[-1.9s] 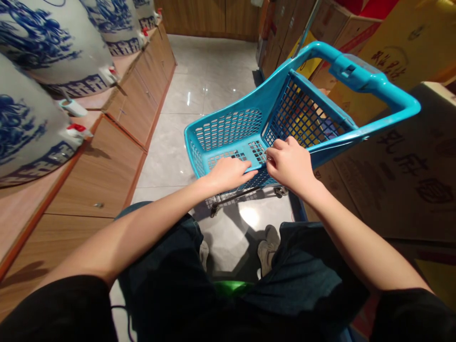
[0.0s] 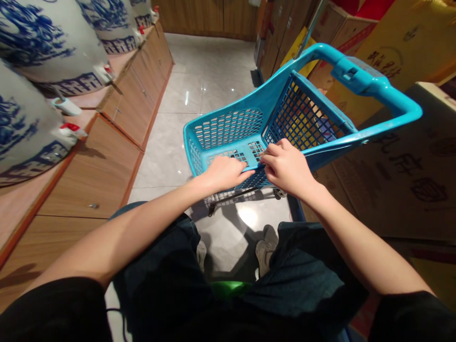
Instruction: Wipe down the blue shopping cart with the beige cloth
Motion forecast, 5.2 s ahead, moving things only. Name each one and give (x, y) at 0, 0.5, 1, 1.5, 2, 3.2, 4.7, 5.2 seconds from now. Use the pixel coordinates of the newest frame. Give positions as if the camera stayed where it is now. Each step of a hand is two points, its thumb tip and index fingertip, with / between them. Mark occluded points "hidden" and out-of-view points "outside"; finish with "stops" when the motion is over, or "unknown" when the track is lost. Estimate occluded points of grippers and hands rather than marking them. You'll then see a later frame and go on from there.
small beige cloth: (261, 156) (253, 157) (251, 159) (250, 159) (254, 157) (267, 156) hidden hidden
right hand: (267, 163)/(265, 166) (259, 169)/(253, 166) (258, 171)/(251, 167) (256, 172)/(247, 167) (261, 168)/(255, 165) (272, 159)/(265, 159) (279, 154)/(275, 159) (275, 155)/(271, 161)

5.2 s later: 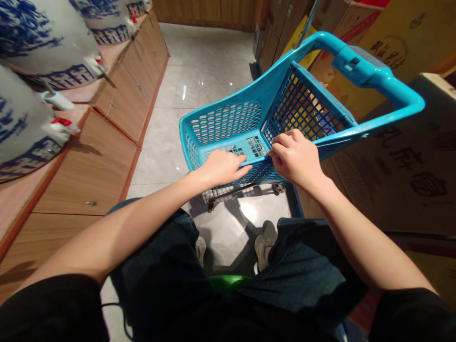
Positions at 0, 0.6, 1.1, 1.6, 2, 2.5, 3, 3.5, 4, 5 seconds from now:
right hand: (274, 151)/(269, 156) (270, 153)/(268, 159) (270, 154)/(267, 159) (267, 156)/(263, 160) (264, 157)/(260, 161) (265, 156)/(261, 160) (265, 157)/(260, 161) (265, 157)/(260, 161) (270, 153)/(264, 156) (275, 153)/(264, 150)

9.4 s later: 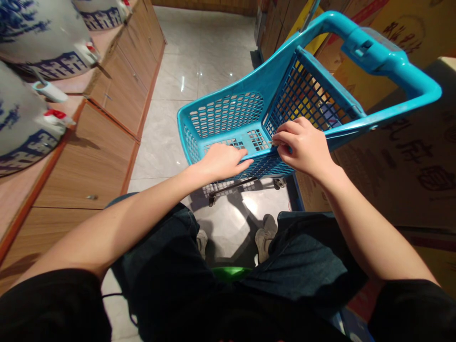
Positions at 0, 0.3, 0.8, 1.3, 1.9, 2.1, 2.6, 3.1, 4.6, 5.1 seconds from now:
small beige cloth: (274, 143) (267, 146) (264, 147) (264, 148) (265, 147) (264, 147) (264, 147) (264, 147) (261, 148) (260, 148)
right hand: (279, 143)/(269, 146) (275, 148)/(267, 150) (272, 149)/(263, 152) (271, 150)/(263, 152) (272, 150)/(264, 152) (271, 150)/(264, 152) (271, 149)/(264, 153) (271, 149)/(264, 152) (267, 152)/(260, 153) (266, 152)/(260, 154)

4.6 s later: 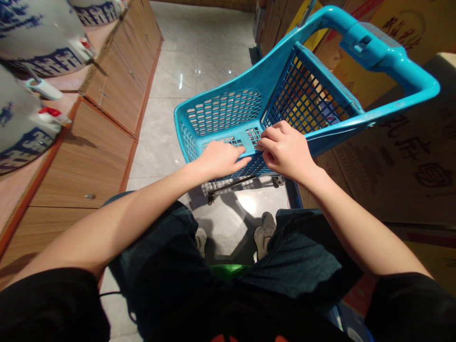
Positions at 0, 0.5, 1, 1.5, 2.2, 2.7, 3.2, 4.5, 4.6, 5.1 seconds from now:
small beige cloth: (259, 145) (258, 146) (259, 145) (263, 145) (267, 144) (277, 140) (275, 135) (272, 135) (271, 135) (262, 141)
right hand: (265, 149)/(258, 151) (264, 149)/(258, 151) (268, 146)/(260, 150) (260, 151)/(252, 154) (271, 146)/(263, 150) (281, 144)/(268, 146) (278, 146)/(266, 148) (274, 150)/(261, 151) (274, 149)/(261, 151) (268, 153)/(256, 154)

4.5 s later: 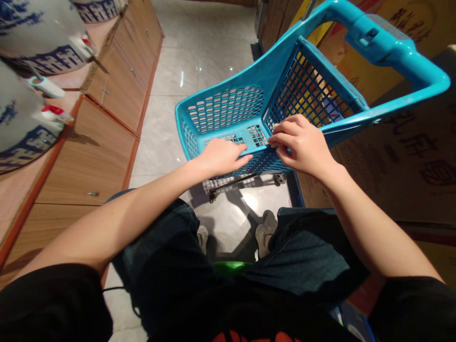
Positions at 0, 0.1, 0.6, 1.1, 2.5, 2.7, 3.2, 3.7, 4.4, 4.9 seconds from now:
small beige cloth: (274, 132) (273, 132) (264, 138) (262, 138) (262, 138) (265, 138) (260, 142) stops
right hand: (276, 147)/(262, 148) (276, 147)/(263, 148) (270, 150)/(258, 151) (266, 152)/(255, 152) (270, 149)/(258, 148) (270, 147)/(259, 148) (267, 149)/(257, 150) stops

